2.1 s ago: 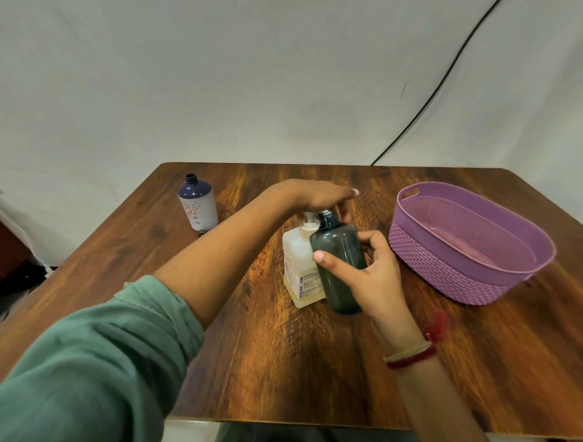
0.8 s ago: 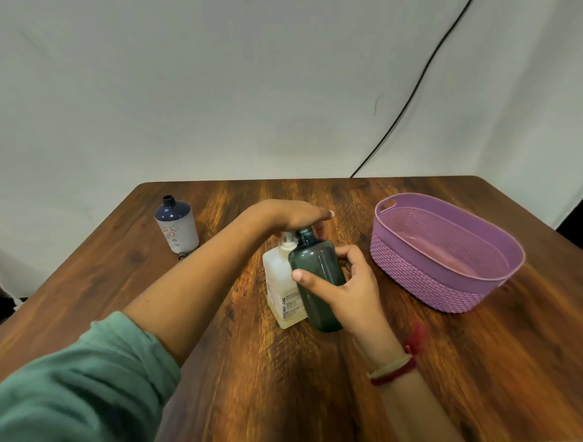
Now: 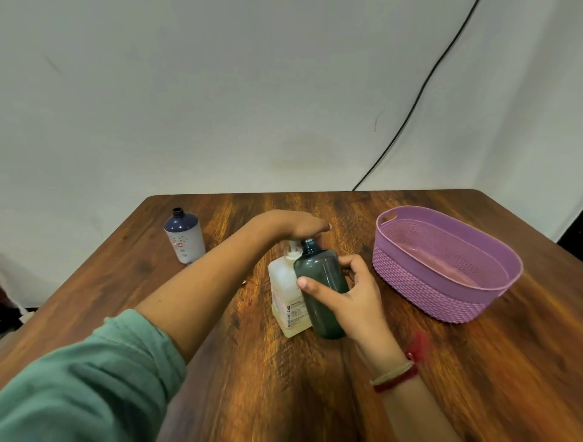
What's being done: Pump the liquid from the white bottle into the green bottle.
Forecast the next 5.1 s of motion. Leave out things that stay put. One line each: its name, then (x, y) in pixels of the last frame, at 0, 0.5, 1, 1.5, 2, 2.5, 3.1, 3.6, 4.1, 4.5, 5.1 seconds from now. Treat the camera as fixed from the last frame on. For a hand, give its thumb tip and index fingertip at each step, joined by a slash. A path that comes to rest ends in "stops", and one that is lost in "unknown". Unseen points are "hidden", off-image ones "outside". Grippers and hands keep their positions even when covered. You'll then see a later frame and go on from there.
left hand: (329, 221)/(321, 250) (329, 225)/(323, 256) (320, 237)/(318, 251) (315, 235)/(310, 249) (318, 229)/(313, 244) (318, 228)/(314, 242) (321, 230)/(319, 250) (325, 229)/(325, 253) (324, 225)/(319, 247) (327, 224)/(323, 248) (316, 233)/(314, 251)

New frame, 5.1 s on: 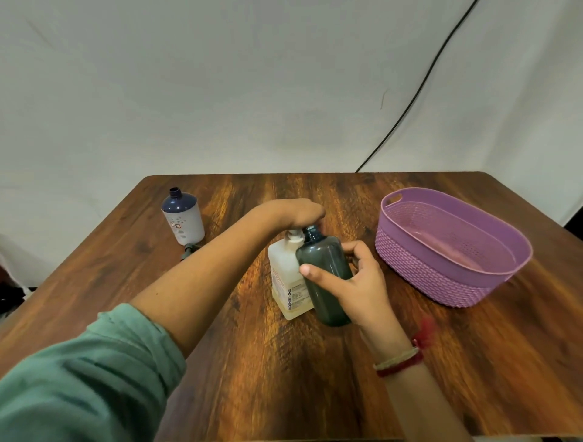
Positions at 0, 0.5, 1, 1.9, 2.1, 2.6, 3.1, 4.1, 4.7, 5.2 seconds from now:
left hand: (318, 214)/(317, 233) (326, 213)/(319, 233) (331, 203)/(323, 228) (331, 204)/(320, 228) (328, 208)/(320, 233) (335, 208)/(321, 225) (333, 205)/(321, 225) (323, 213)/(317, 227) (328, 208)/(314, 225) (324, 213)/(317, 231)

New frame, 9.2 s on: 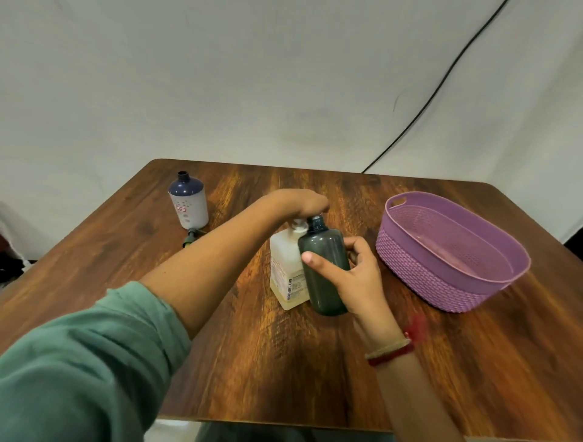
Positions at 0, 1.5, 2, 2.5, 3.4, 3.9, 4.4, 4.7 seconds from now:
left hand: (323, 207)/(318, 220) (322, 210)/(318, 222) (312, 214)/(315, 219) (322, 206)/(316, 221) (319, 212)/(314, 223) (321, 207)/(319, 214) (320, 208)/(315, 218) (330, 200)/(319, 215)

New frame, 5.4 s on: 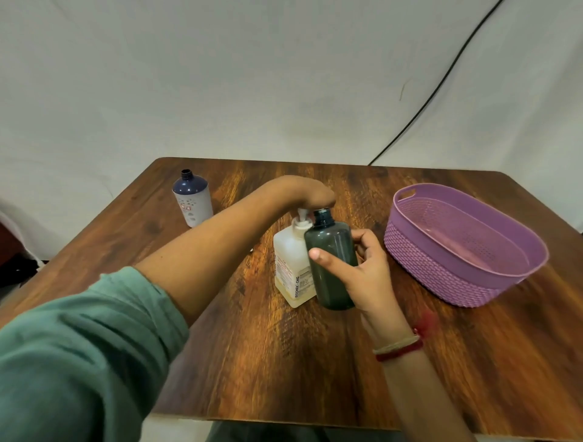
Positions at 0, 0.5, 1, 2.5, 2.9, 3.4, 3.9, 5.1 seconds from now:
left hand: (326, 203)/(320, 213) (327, 201)/(322, 212) (325, 204)/(320, 218) (345, 189)/(331, 213) (347, 188)/(334, 218) (344, 182)/(332, 214) (342, 187)/(330, 216) (344, 191)/(328, 212)

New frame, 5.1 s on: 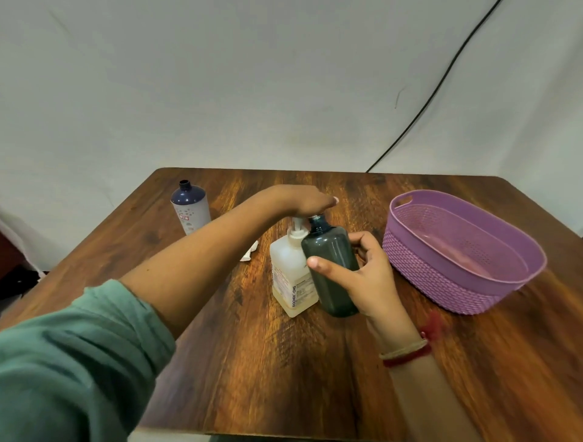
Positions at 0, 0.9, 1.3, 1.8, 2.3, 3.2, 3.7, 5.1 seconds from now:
dark green bottle: (332, 267) (328, 270) stops
left hand: (337, 200)/(322, 221) (327, 206)/(318, 223) (325, 208)/(319, 221) (321, 216)/(316, 226) (320, 211)/(317, 225) (332, 206)/(320, 219) (321, 211)/(319, 221) (318, 214)/(319, 226)

